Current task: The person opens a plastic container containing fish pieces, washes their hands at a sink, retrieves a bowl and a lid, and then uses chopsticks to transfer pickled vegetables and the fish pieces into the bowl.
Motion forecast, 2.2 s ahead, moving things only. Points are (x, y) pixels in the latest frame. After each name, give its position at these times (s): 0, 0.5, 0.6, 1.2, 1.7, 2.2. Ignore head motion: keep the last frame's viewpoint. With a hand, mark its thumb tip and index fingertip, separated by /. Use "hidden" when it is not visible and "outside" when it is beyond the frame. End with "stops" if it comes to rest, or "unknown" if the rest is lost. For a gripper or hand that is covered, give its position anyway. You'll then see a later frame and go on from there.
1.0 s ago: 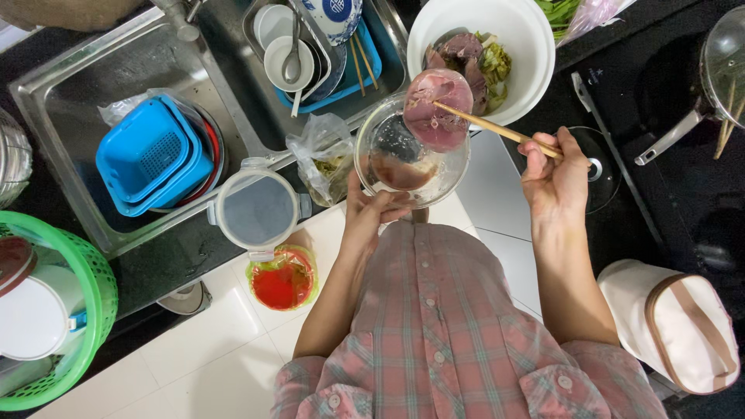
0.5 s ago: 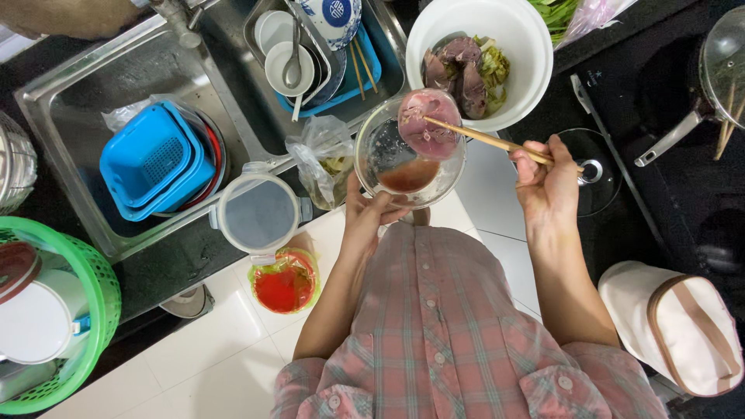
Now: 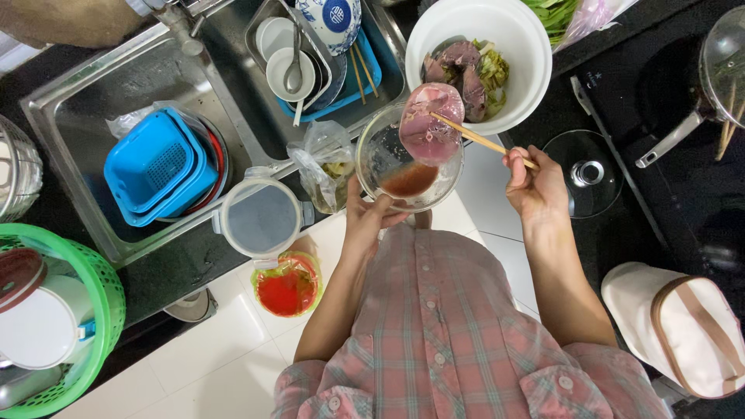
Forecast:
round clear glass container: (409, 155) (408, 156) (407, 155) (392, 159) stops
round pink fish steak: (432, 123) (428, 125) (427, 127) (405, 144) (401, 142) (486, 79)
pair of wooden chopsticks: (487, 142) (484, 144) (484, 145) (468, 159) (464, 158) (552, 110)
right hand: (535, 146)/(517, 150) (534, 148)/(515, 152) (536, 146)/(515, 151) (515, 154)/(493, 160) (510, 154)/(490, 160) (600, 123)/(581, 120)

